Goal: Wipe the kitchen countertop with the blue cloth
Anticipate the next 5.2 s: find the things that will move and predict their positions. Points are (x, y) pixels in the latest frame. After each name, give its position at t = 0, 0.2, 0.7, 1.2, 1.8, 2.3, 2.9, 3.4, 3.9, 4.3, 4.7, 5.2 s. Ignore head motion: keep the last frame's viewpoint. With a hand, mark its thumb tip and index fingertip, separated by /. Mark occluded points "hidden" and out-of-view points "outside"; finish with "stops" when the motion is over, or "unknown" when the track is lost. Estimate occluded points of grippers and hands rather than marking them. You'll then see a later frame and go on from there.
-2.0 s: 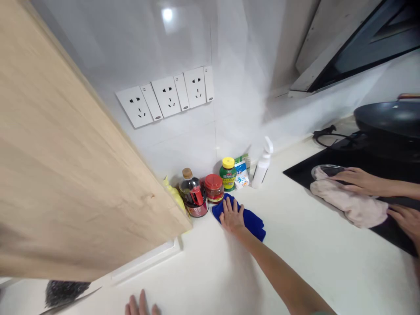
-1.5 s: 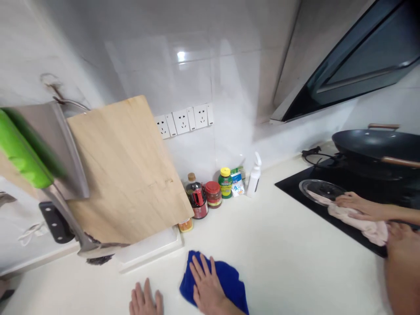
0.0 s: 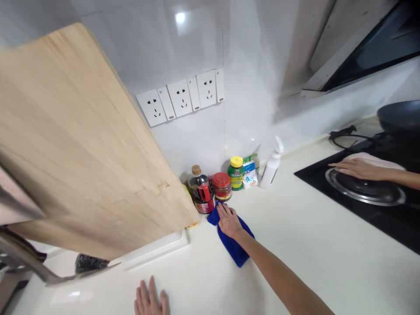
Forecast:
blue cloth: (233, 234) (230, 241) (228, 309) (219, 253) (208, 294) outside outside outside outside outside outside outside
left hand: (159, 293)/(151, 280) (160, 294)/(151, 281) (160, 297)/(151, 282) (161, 295)/(152, 281) (160, 297)/(150, 282) (160, 298)/(151, 283) outside outside outside/(176, 308) outside/(221, 309) outside outside
right hand: (221, 222)/(218, 207) (216, 230)/(216, 213) (222, 313)/(202, 286) (205, 237)/(200, 222) (195, 292)/(187, 265) (259, 306)/(255, 279) outside/(276, 300) outside (216, 306)/(218, 280) outside/(286, 309) outside/(288, 312) outside

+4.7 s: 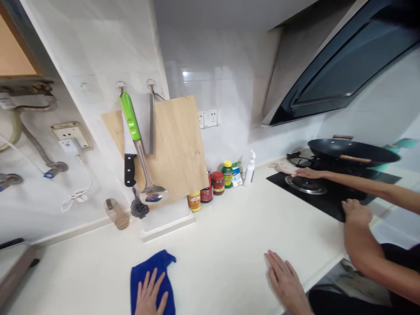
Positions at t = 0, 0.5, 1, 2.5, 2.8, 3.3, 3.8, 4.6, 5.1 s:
blue cloth: (152, 283) (119, 299) (127, 257) (194, 263) (224, 264) (154, 272) (156, 260) (203, 263) hidden
left hand: (162, 292)/(164, 274) (135, 283)/(124, 277) (135, 245)/(132, 239) (205, 282)/(203, 259) (232, 284)/(235, 259) (168, 280)/(165, 263) (179, 269)/(173, 256) (213, 276)/(212, 254) unknown
right hand: (272, 273)/(266, 255) (271, 274)/(267, 256) (271, 272)/(266, 254) (270, 268)/(265, 253) (270, 268)/(265, 252) (270, 271)/(265, 254) (266, 247)/(252, 245) (244, 247)/(236, 242) (278, 262)/(275, 249)

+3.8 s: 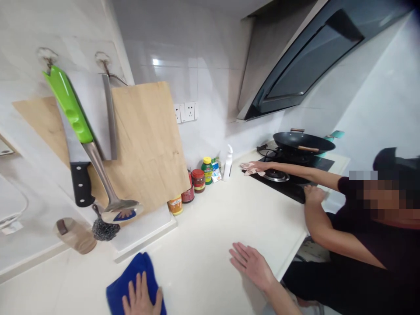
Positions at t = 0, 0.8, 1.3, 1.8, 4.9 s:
blue cloth: (135, 285) (190, 273) hidden hidden (93, 275)
left hand: (163, 288)/(155, 274) (201, 284)/(198, 261) unknown
right hand: (250, 244)/(237, 243) (230, 249)/(222, 244) (259, 253)/(256, 241) (259, 254)/(256, 240) unknown

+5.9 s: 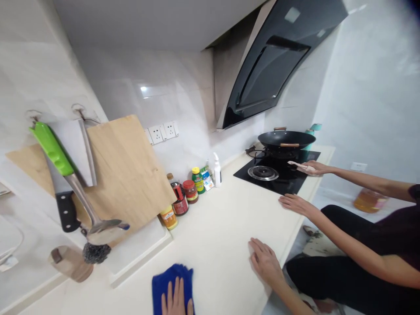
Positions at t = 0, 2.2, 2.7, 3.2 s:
blue cloth: (173, 290) outside (180, 280) (154, 281)
left hand: (190, 296)/(189, 276) (124, 312)/(119, 299) (192, 270)/(184, 254) (158, 274)/(162, 258)
right hand: (255, 254)/(249, 243) (257, 262)/(251, 246) stops

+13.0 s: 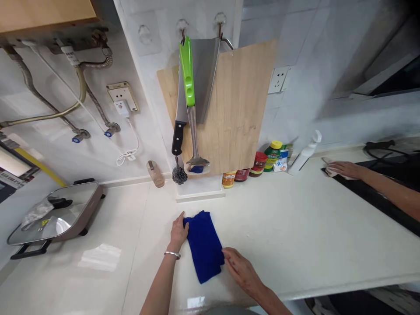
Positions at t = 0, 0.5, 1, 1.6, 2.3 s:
blue cloth: (204, 245) (202, 247) (204, 250) (207, 244) (236, 195)
left hand: (186, 223)/(184, 213) (177, 248)/(180, 254) (187, 252)/(186, 251) (180, 227)/(180, 231) (209, 179)/(204, 180)
right hand: (228, 262)/(220, 253) (222, 240)/(217, 238) (225, 255)/(229, 264) (239, 240)/(237, 249) (274, 195)/(269, 186)

